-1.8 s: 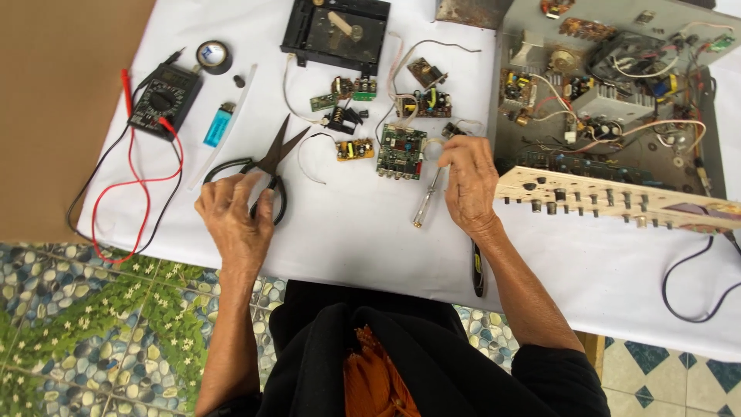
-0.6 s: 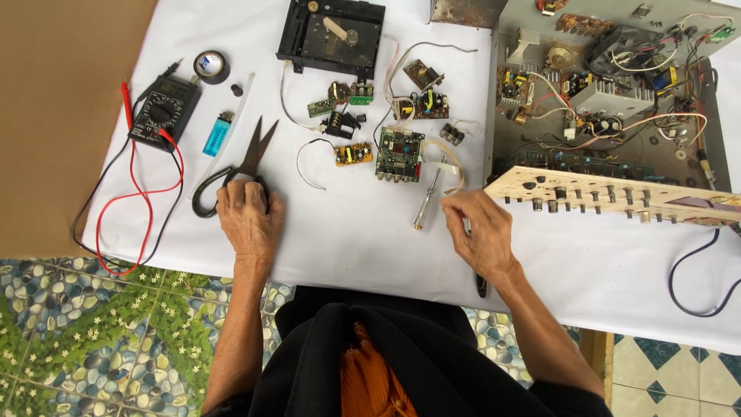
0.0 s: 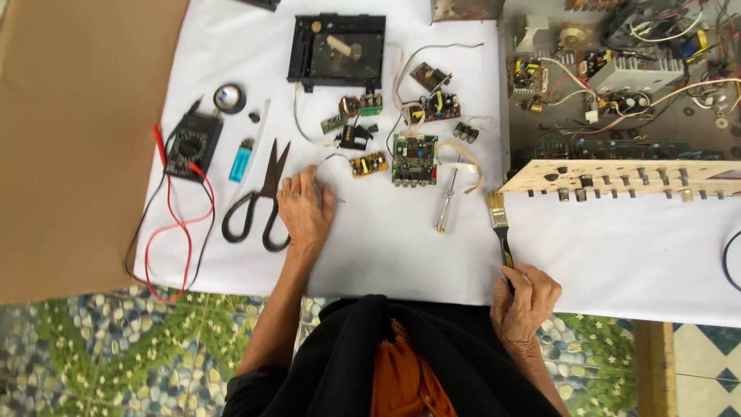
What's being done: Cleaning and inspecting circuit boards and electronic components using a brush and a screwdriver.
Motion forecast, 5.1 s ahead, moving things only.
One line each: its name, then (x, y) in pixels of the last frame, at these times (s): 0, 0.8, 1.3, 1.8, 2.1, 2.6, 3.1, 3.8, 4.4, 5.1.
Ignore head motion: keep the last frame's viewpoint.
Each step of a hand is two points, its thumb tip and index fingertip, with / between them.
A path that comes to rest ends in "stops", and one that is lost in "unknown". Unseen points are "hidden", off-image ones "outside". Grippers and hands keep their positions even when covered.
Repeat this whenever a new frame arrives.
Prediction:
left hand: (326, 186)/(315, 168) (326, 170)/(329, 165) (332, 177)/(338, 172) (337, 178)/(341, 176) (336, 175)/(337, 168) (338, 177)/(340, 169) stops
right hand: (501, 278)/(505, 269) (503, 277)/(508, 267) (505, 274)/(503, 269) (491, 242)/(485, 231) (448, 191)/(437, 179) (417, 163)/(413, 151) (414, 157)/(415, 151) (415, 156)/(417, 155) (418, 145)/(414, 148) (417, 146)/(412, 144)

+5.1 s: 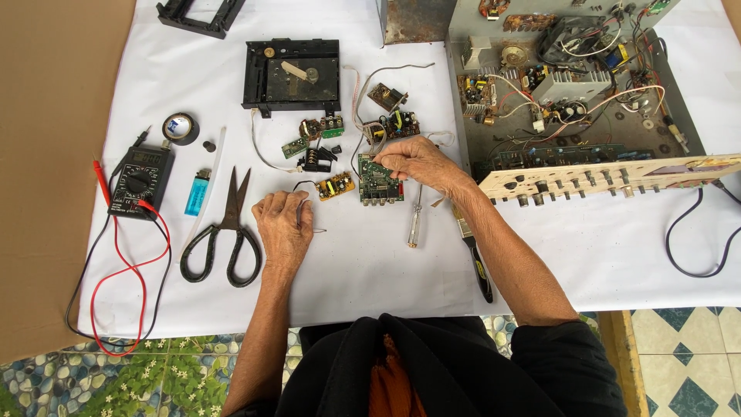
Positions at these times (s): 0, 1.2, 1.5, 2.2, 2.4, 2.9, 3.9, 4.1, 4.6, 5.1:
left hand: (305, 203)/(306, 198) (306, 203)/(306, 199) (305, 202)/(306, 198) (304, 203)/(305, 199) (305, 203)/(306, 199) (304, 203)/(305, 199) (306, 203)/(308, 201) (306, 204)/(308, 201) (306, 204)/(308, 202) (322, 195)/(324, 184)

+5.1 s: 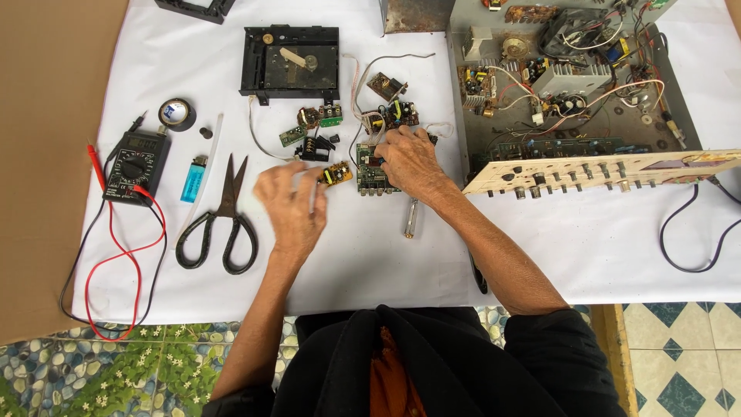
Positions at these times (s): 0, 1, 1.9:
left hand: (319, 185)/(321, 174) (369, 163)/(369, 159) (372, 167)/(371, 156)

